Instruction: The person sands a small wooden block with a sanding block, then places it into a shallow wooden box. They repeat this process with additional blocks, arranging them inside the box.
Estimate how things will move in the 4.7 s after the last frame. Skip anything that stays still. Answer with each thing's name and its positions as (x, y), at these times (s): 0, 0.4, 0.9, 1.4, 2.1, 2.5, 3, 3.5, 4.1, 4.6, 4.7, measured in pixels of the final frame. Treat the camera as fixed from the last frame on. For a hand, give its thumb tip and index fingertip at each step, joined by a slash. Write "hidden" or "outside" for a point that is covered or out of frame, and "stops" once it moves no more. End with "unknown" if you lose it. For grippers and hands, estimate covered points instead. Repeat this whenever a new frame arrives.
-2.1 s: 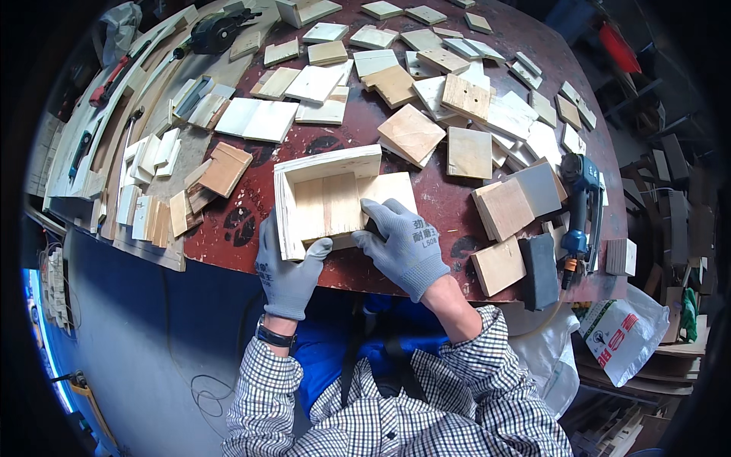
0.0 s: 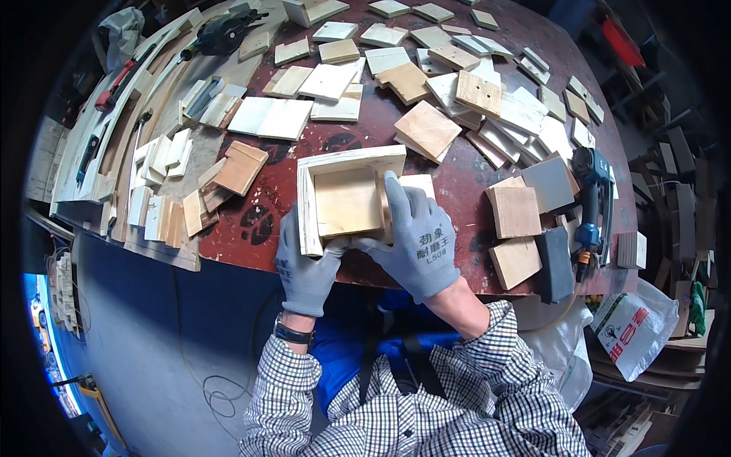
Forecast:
yellowish square wood block: (347, 202) (347, 203) (349, 203) (349, 203) (349, 203) (349, 203) (349, 203) (349, 203) (355, 207) (459, 170) (488, 149)
tan wood block with rough marked edge: (427, 130) (427, 130) (427, 130) (440, 121) (447, 154) (445, 143) (431, 194) (447, 207) stops
right hand: (362, 240)/(383, 178) (367, 240)/(393, 170) (439, 176)/(451, 149) (447, 141)/(457, 133) (454, 174)/(459, 134) (460, 168)/(466, 150) (480, 181)/(457, 177) (483, 188)/(471, 185) (373, 242)/(373, 188) (488, 180)/(492, 168) (500, 170)/(508, 155)

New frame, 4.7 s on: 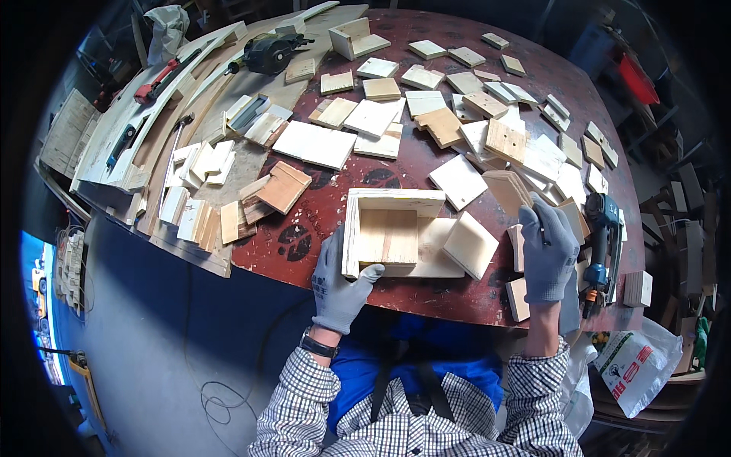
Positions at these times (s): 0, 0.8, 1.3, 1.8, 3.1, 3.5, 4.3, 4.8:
yellowish square wood block: (509, 194) (493, 199) stops
tan wood block with rough marked edge: (471, 244) (443, 252) (392, 236) (387, 231) (381, 231) stops
orange-brown plywood square: (573, 219) (573, 219) (573, 219) (573, 219) (559, 222) (581, 189) (393, 237) (385, 228)
left hand: (385, 266)/(349, 228) (382, 266)/(346, 230) (380, 264)/(348, 231) (386, 263)/(343, 228) (371, 264)/(332, 235) (374, 263)/(335, 235) (383, 261)/(344, 232) (381, 258)/(343, 233)
right hand: (519, 213)/(527, 199) (449, 292)/(465, 230) (406, 273)/(431, 228) (416, 269)/(418, 222) (573, 223)/(574, 217) (602, 201)/(587, 199) (427, 239)/(450, 202) (400, 264)/(419, 205)

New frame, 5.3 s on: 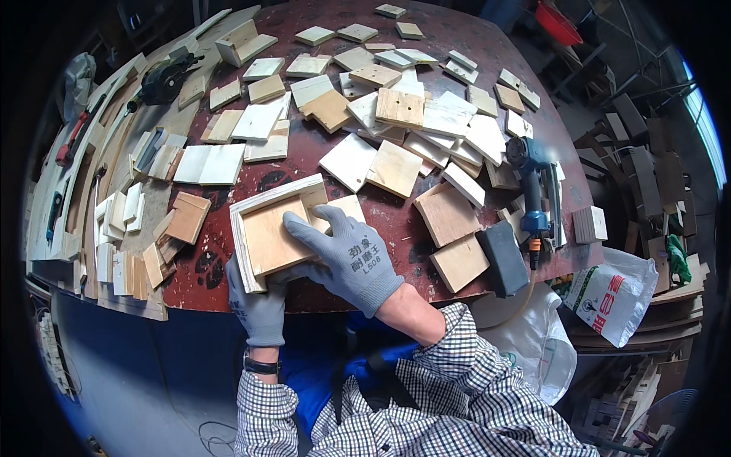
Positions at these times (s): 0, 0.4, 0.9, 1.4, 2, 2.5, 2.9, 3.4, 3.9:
orange-brown plywood square: (276, 235) (382, 164) (396, 193) stops
white square wood block: hidden hidden hidden hidden hidden hidden hidden (386, 75) (431, 58)
thick pale block with knot: hidden hidden hidden hidden (398, 101) (398, 101) (395, 102) (348, 84) (353, 91)
left hand: (285, 267)/(248, 250) (290, 271)/(247, 250) (287, 273)/(243, 240) (292, 277)/(249, 241) (294, 282)/(252, 251) (285, 284)/(243, 255) (281, 278)/(241, 253) (280, 272)/(241, 247) (286, 268)/(245, 235)
right hand: (306, 267)/(293, 217) (390, 170)/(399, 154) (420, 152)/(424, 123) (375, 90)/(379, 68) (383, 66)/(381, 62) (374, 76)/(382, 68) (404, 110)/(410, 96) (397, 79)/(398, 71) (462, 59)/(453, 50)

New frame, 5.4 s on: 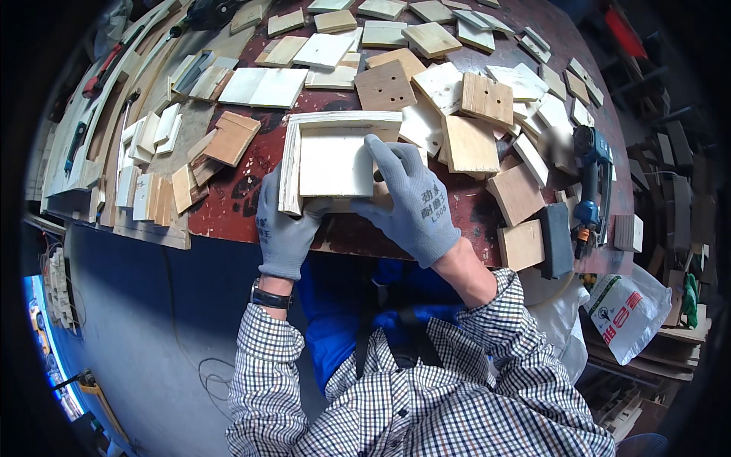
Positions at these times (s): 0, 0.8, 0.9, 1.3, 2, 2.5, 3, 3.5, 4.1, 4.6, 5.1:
white square wood block: (336, 166) (430, 71) (429, 95) stops
pale grained wood block: hidden (539, 80) (539, 80) (512, 79) (377, 181) (346, 164) (333, 163) stops
left hand: (332, 198)/(296, 164) (319, 200)/(285, 176) (320, 199)/(285, 174) (327, 201)/(288, 170) (334, 200)/(294, 164) (333, 198)/(298, 162) (316, 198)/(296, 166) (326, 198)/(291, 168) (327, 198)/(287, 175) (329, 200)/(285, 176) (317, 199)/(278, 178)
right hand: (361, 203)/(370, 140) (450, 112)/(463, 84) (475, 101)/(479, 79) (511, 91)/(527, 82) (404, 171)/(404, 148) (364, 216)/(380, 153) (355, 208)/(368, 138) (361, 213)/(385, 148) (422, 193)/(437, 159) (559, 153)/(567, 130) (527, 185)/(538, 165)

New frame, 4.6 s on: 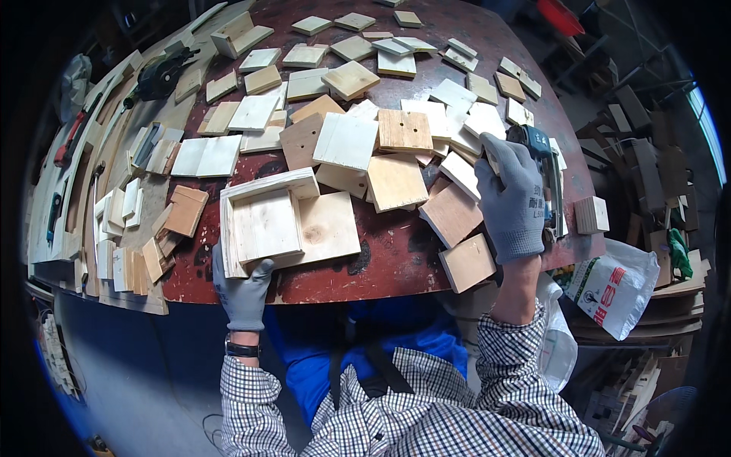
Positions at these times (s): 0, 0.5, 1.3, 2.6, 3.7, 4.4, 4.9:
cream plywood square: (460, 175) (458, 174) (468, 147) (464, 167) stops
left hand: (275, 258)/(237, 240) (267, 257)/(232, 242) (261, 256)/(230, 242) (264, 260)/(227, 244) (260, 263)/(226, 247) (262, 257)/(234, 243) (267, 262)/(229, 244)
right hand: (484, 163)/(487, 138) (465, 201)/(473, 178) (480, 162)/(484, 142) (486, 120)/(484, 111) (459, 194)/(458, 147) (451, 104)/(454, 99) (459, 149)/(447, 137)

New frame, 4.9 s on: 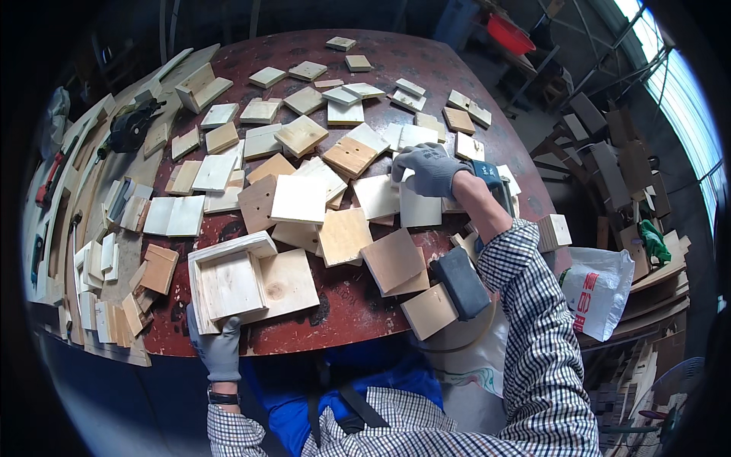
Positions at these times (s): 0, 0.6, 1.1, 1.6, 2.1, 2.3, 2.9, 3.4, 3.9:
thin white wood square: (378, 195) (385, 151) (302, 247) (225, 276) (226, 276) (225, 281) (348, 184) hidden hidden
left hand: (238, 315)/(202, 299) (243, 313)/(208, 297) (251, 313)/(210, 288) (253, 309)/(209, 284) (247, 306)/(211, 284) (245, 307)/(211, 284) (250, 311)/(209, 284) (246, 307)/(210, 290) (245, 309)/(211, 290)
right hand: (411, 192)/(398, 181) (392, 139)/(388, 139) (309, 225)/(309, 197) (258, 302)/(227, 286) (253, 320)/(224, 296) (238, 316)/(220, 263) (357, 172)/(358, 167) (322, 165)/(319, 153) (320, 174)/(318, 144)

